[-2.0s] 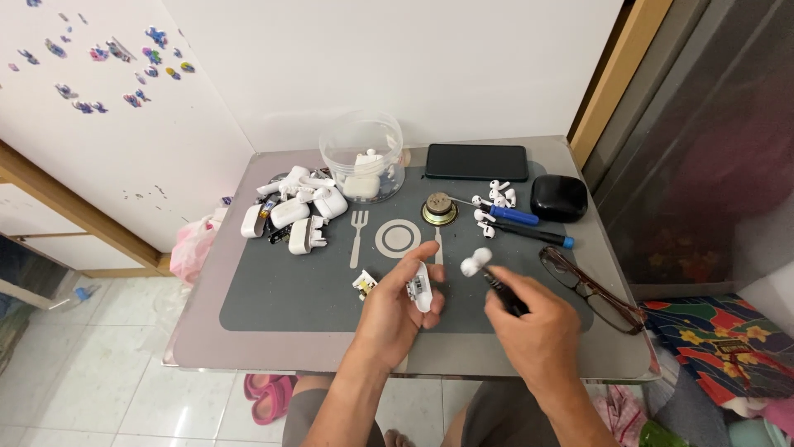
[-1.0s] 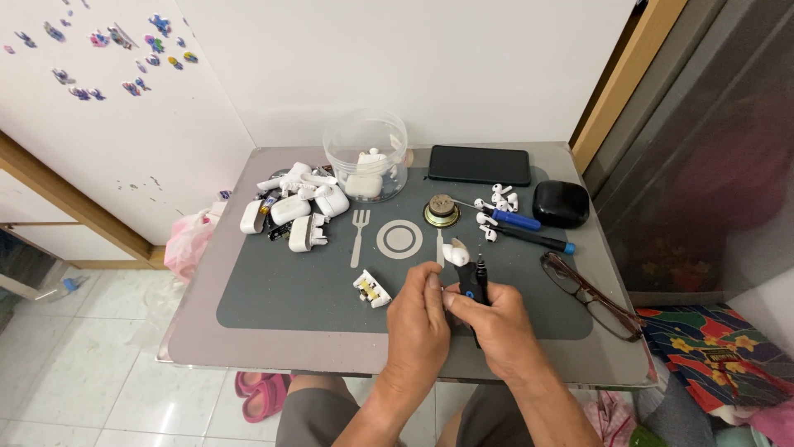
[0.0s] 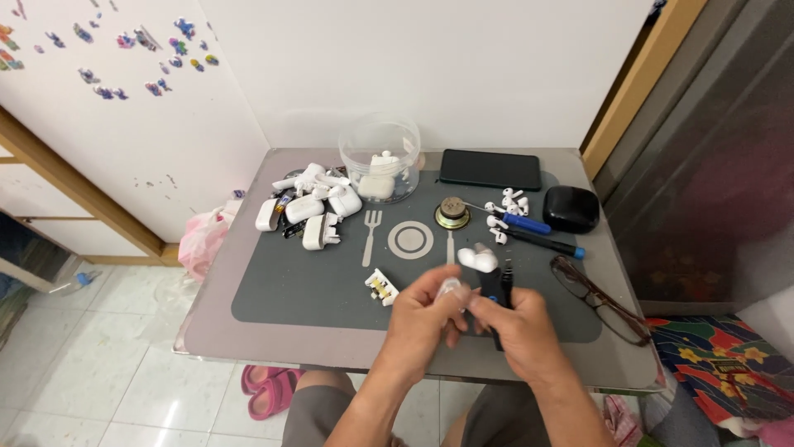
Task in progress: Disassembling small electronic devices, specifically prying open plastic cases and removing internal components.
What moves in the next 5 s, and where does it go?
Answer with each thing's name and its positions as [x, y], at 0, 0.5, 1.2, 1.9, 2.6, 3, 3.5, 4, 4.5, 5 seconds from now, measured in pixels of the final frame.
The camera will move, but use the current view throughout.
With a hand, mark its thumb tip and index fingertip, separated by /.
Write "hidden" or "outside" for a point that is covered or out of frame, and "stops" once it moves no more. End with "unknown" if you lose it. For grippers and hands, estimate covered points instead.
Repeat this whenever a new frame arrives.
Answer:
white inner frame of earbud case: [381, 287] [381, 287] [381, 287] [381, 287] [395, 282] [400, 304] [384, 296] [418, 312] stops
small green circuit board: hidden hidden hidden hidden [394, 286] [402, 294] [411, 303] [420, 313] stops
black precision screwdriver: [507, 281] [509, 289] [547, 294] [552, 289] [517, 285] [516, 283] [497, 303] [523, 282] [485, 307] [468, 309]
black pry knife with metal blade: [493, 291] [484, 300] [515, 286] [517, 281] [464, 287] [461, 277] stops
left hand: [457, 283]/[462, 272] [460, 274]/[463, 268] [295, 199]/[305, 193] [313, 259]/[317, 247] [380, 270]/[401, 266] [401, 312]/[412, 290] [389, 297]/[398, 275] [420, 322]/[422, 296] [419, 322]/[426, 308] [412, 324]/[423, 308]
right hand: [472, 299]/[479, 314] [462, 307]/[490, 332] [513, 288]/[509, 314] [523, 291]/[520, 301] [497, 288]/[505, 268] [507, 286]/[512, 261] [497, 295]/[495, 296] [517, 267]/[552, 232] [478, 291]/[484, 269] [469, 294]/[471, 278]

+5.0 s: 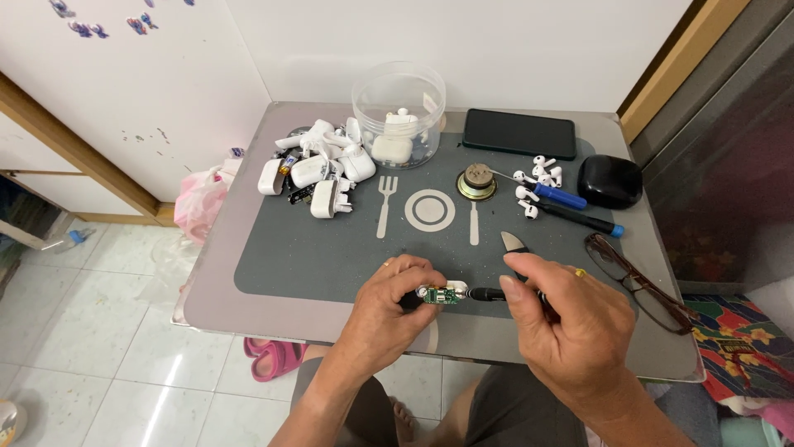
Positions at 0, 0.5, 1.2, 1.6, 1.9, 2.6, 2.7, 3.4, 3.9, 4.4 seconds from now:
black precision screwdriver: [509, 296] [506, 297] [485, 302] [479, 296] [475, 291] [494, 272] [500, 270] hidden hidden hidden
left hand: [433, 304]/[448, 289] [436, 302]/[446, 286] [444, 305]/[449, 292] [446, 306]/[451, 288] [447, 307]/[452, 290] stops
right hand: [510, 278]/[514, 260] [513, 282]/[517, 263] [495, 289]/[492, 272] [474, 282]/[472, 258] [485, 281]/[453, 253] [485, 262]/[475, 240] [493, 263]/[477, 240] [464, 283]/[453, 255] [472, 273]/[459, 260] [466, 270]/[445, 246]

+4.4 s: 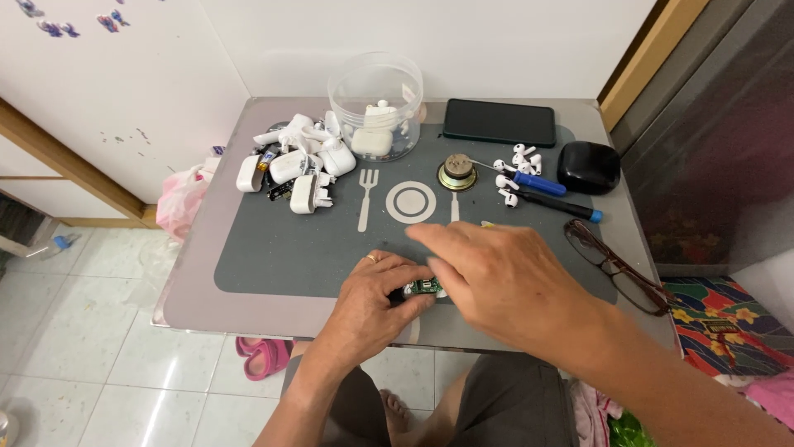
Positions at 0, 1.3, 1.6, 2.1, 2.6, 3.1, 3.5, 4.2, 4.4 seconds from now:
right hand: [439, 257]/[418, 234] [455, 253]/[426, 229] [449, 258]/[415, 228] [438, 259]/[420, 227] [444, 268]/[426, 230] [445, 262]/[422, 229] [436, 259]/[411, 226] [451, 267]/[417, 226] [440, 258]/[433, 244]

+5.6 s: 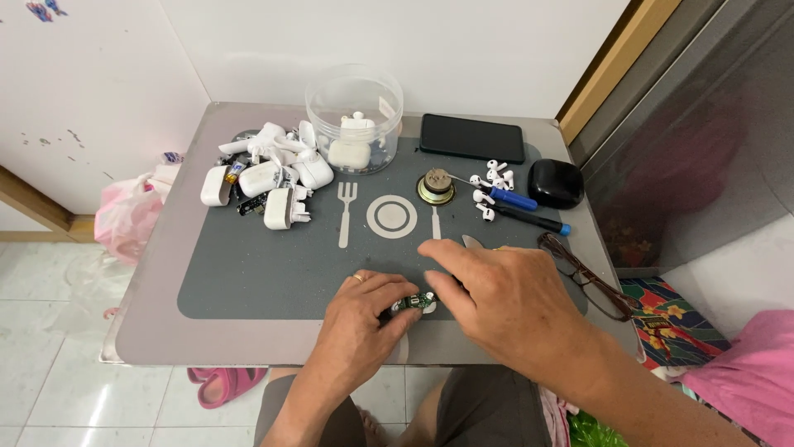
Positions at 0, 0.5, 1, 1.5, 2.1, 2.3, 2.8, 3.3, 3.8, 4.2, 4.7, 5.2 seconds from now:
white inner frame of earbud case: [417, 304] [412, 305] [410, 303] [409, 302] [405, 304] [404, 302] [405, 306] [398, 308] [404, 302] [407, 300] [412, 301] [392, 288]
small green circuit board: [413, 302] [410, 304] [406, 302] [406, 301] [401, 303] [402, 300] [401, 304] [394, 307] [400, 301] [402, 297] [406, 299] [381, 287]
black precision screwdriver: hidden [446, 282] [437, 288] [447, 279] [440, 284] [433, 291] [431, 290] [430, 289] [430, 285] [434, 284] [438, 283] [451, 280]
left hand: [419, 311]/[418, 290] [418, 313]/[414, 292] [412, 310]/[409, 295] [411, 311]/[410, 293] [408, 312]/[409, 296] [409, 309]/[412, 295] [411, 309]/[414, 291] [410, 309]/[415, 296] [405, 309]/[414, 297] [410, 305]/[417, 286] [413, 308]/[417, 289] [393, 300]/[389, 274]
right hand: [435, 277]/[420, 246] [432, 286]/[410, 238] [438, 289]/[401, 246] [422, 280]/[412, 245] [424, 281]/[410, 256] [432, 287]/[393, 251] [424, 286]/[404, 263] [416, 289]/[398, 252] [423, 294]/[393, 246] [430, 270]/[402, 229] [430, 240]/[405, 192] [466, 240]/[460, 226]

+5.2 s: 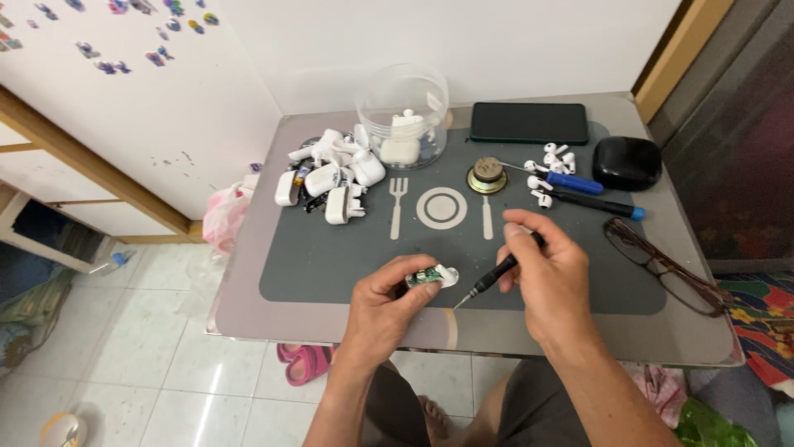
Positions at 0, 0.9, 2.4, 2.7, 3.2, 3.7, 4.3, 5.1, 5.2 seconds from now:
white inner frame of earbud case: [437, 277] [437, 271] [436, 282] [452, 262] [465, 255] stops
small green circuit board: [427, 276] [431, 279] [425, 263] [416, 257] [424, 272] [426, 278] [424, 284] [413, 260] [413, 260]
black precision screwdriver: [499, 269] [520, 320] [514, 342] [496, 319] [479, 329] [478, 326] [484, 322] [544, 215] [541, 210]
left hand: [438, 289]/[434, 263] [440, 284]/[442, 267] [413, 264]/[413, 247] [404, 258]/[411, 244] [406, 258]/[424, 261] [415, 262]/[428, 267] [411, 264]/[428, 273] [405, 265]/[404, 248] [407, 265]/[405, 248]
right hand: [512, 229]/[507, 215] [502, 256]/[492, 243] [464, 289]/[455, 283] [474, 270]/[474, 252] [442, 273]/[434, 266] [443, 279]/[433, 275] [434, 282]/[430, 280] [512, 166]/[503, 177] [509, 163]/[499, 174]

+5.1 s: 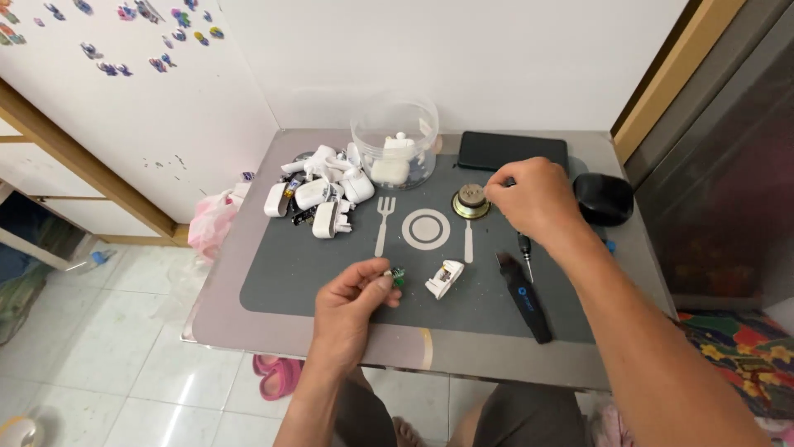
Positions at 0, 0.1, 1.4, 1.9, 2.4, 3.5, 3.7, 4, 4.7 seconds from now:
white inner frame of earbud case: [444, 278] [444, 278] [444, 278] [444, 278] [444, 278] [436, 291] [432, 298] [419, 305] [452, 306]
small green circuit board: [396, 277] [395, 276] [388, 281] [387, 282] hidden [338, 184] stops
black precision screwdriver: [524, 241] [521, 236] [502, 365] [504, 372] [508, 370] [505, 370] [506, 371] [506, 370] [491, 354]
left hand: [388, 281]/[389, 265] [390, 282]/[390, 265] [396, 296]/[375, 254] [394, 296]/[383, 260] [351, 238]/[357, 240] [418, 301]/[423, 288] [416, 309]/[418, 284] [397, 311]/[405, 282] [438, 317]/[440, 288]
right hand: [495, 192]/[486, 203] [493, 189]/[484, 200] [484, 305]/[478, 305] [487, 310]/[479, 311] [493, 305]/[481, 306] [495, 307]/[481, 307] [495, 308]/[482, 307] [494, 307]/[483, 306] [453, 309]/[451, 294]

